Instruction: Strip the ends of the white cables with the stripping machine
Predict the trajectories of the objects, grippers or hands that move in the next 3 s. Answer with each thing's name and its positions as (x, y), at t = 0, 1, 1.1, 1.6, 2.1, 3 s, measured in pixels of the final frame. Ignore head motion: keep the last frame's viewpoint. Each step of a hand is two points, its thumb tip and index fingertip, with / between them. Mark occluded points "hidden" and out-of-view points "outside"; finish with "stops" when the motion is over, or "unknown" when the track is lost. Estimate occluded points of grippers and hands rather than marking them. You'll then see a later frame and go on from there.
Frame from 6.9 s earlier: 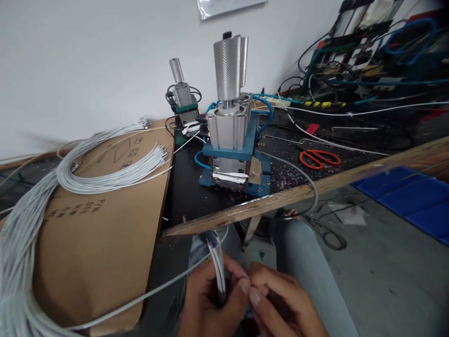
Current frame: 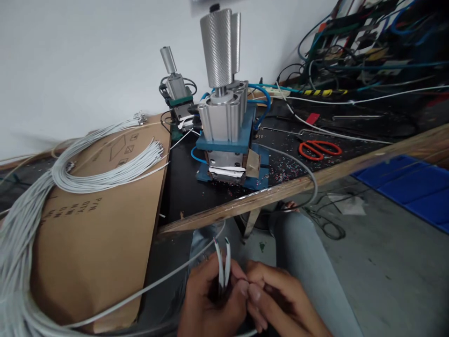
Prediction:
small bunch of white cables: (224, 268) (204, 258) (202, 258) (207, 262) (208, 260) (208, 256)
right hand: (249, 278)/(255, 309) (235, 305)/(243, 333) (231, 267)/(234, 290) (229, 258)/(219, 279) (230, 259)/(219, 277) (230, 253)/(216, 265)

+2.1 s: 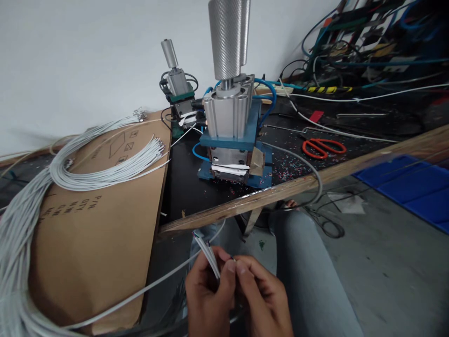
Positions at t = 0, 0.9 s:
right hand: (235, 259)/(222, 277) (234, 253)/(220, 265)

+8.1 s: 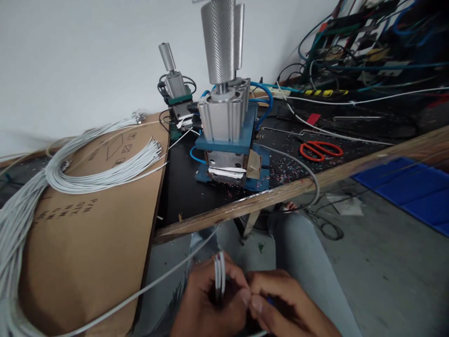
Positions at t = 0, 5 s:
small bunch of white cables: (220, 276) (148, 215)
single white cable: (250, 304) (223, 201)
left hand: (250, 290)/(250, 299) (178, 193)/(182, 209)
right hand: (250, 294)/(249, 310) (233, 196)/(221, 186)

